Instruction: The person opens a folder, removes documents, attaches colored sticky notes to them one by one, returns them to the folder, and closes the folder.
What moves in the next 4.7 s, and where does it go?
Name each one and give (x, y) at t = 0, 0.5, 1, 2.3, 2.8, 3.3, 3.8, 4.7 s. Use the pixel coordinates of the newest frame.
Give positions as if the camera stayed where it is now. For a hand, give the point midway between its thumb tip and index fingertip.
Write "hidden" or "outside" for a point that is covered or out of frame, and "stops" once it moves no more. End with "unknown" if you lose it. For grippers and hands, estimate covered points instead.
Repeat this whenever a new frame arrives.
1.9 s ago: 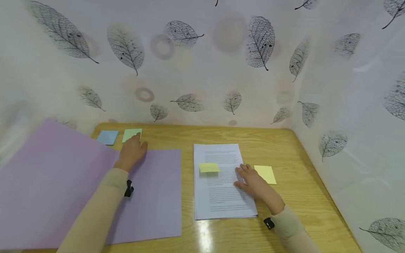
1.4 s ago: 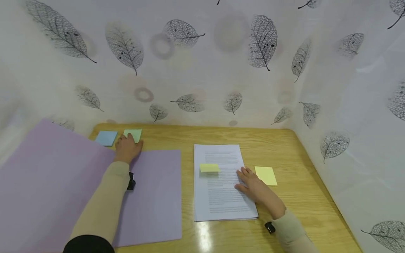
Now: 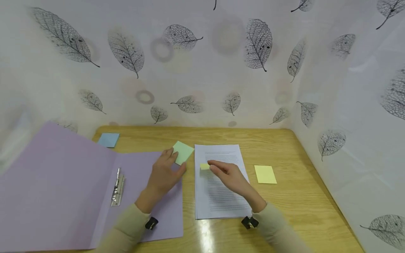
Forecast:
green sticky note pad: (182, 153) (200, 166) (206, 175) (203, 187) (198, 185) (199, 187) (211, 185) (280, 165)
single green sticky note: hidden hidden hidden (203, 177) (200, 171) (197, 167) (187, 155) (188, 160)
left hand: (180, 159) (201, 176) (203, 180) (198, 174) (194, 167) (190, 160) (178, 152) (180, 158)
right hand: (209, 165) (205, 163) (209, 167) (205, 174) (205, 177) (203, 183) (217, 181) (287, 162)

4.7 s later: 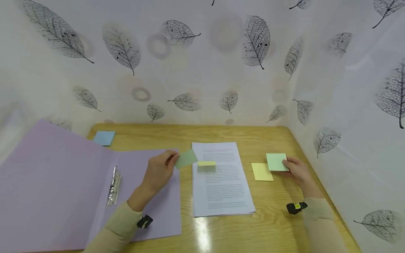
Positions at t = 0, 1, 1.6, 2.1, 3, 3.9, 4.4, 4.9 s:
single green sticky note: (186, 159) (186, 158) (196, 162) (210, 169) (228, 178) stops
left hand: (178, 157) (178, 156) (189, 161) (203, 172) (223, 181) (224, 182) (227, 185) (226, 187)
right hand: (284, 159) (291, 162) (232, 161) (212, 166) (231, 169) (232, 171) (233, 170) (231, 175)

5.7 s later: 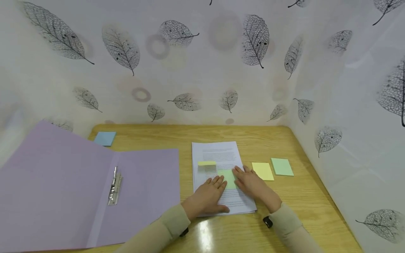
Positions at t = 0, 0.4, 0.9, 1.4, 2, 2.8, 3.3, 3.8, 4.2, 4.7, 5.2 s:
printed white first page: (220, 177) (220, 177) (218, 174) (219, 167) (184, 152) (166, 158) (158, 155) stops
left hand: (228, 197) (228, 200) (225, 199) (210, 177) (164, 161) (137, 172) (115, 163) (118, 139) (113, 134) (115, 136) unknown
right hand: (234, 176) (234, 176) (239, 167) (243, 169) (237, 177) stops

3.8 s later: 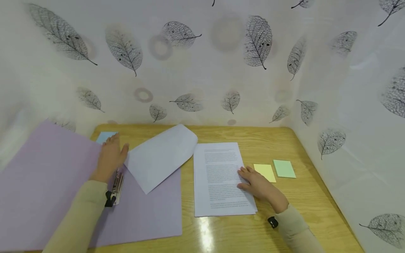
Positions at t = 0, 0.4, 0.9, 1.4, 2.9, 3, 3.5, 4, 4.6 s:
blue sticky note pad: (106, 137) (108, 136) (110, 135) hidden (172, 158) (178, 161) (195, 168) (201, 171) (203, 177)
right hand: (238, 178) (238, 178) (239, 179) (239, 178) (223, 172) (216, 171) (202, 168) (207, 166) (207, 170)

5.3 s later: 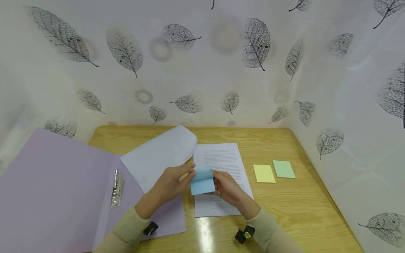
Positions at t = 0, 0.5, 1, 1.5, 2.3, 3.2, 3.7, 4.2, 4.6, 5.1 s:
blue sticky note pad: (203, 185) (201, 184) (197, 185) (197, 187) (249, 156) (255, 151) stops
single blue sticky note: (202, 174) (200, 170) (195, 165) (193, 164) (182, 159) (183, 160) (188, 159) (197, 163) (203, 172) (207, 175)
left hand: (195, 176) (193, 168) (187, 159) (184, 157) (174, 157) (174, 159) (179, 158) (188, 163) (196, 175) (197, 166)
right hand: (206, 173) (204, 177) (201, 181) (201, 184) (254, 155) (264, 149) (245, 151) (207, 166) (203, 169) (209, 164)

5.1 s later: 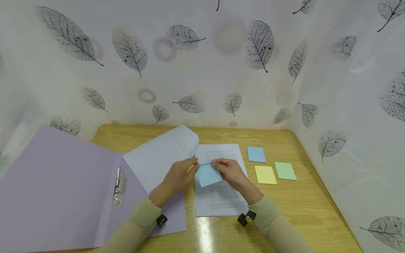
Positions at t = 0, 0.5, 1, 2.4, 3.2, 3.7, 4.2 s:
single blue sticky note: (208, 174) (212, 172) stops
left hand: (199, 166) (205, 165) (213, 171) (211, 176) (211, 176) (201, 161) (148, 146)
right hand: (211, 164) (218, 163) (221, 165) (216, 170) (220, 169) stops

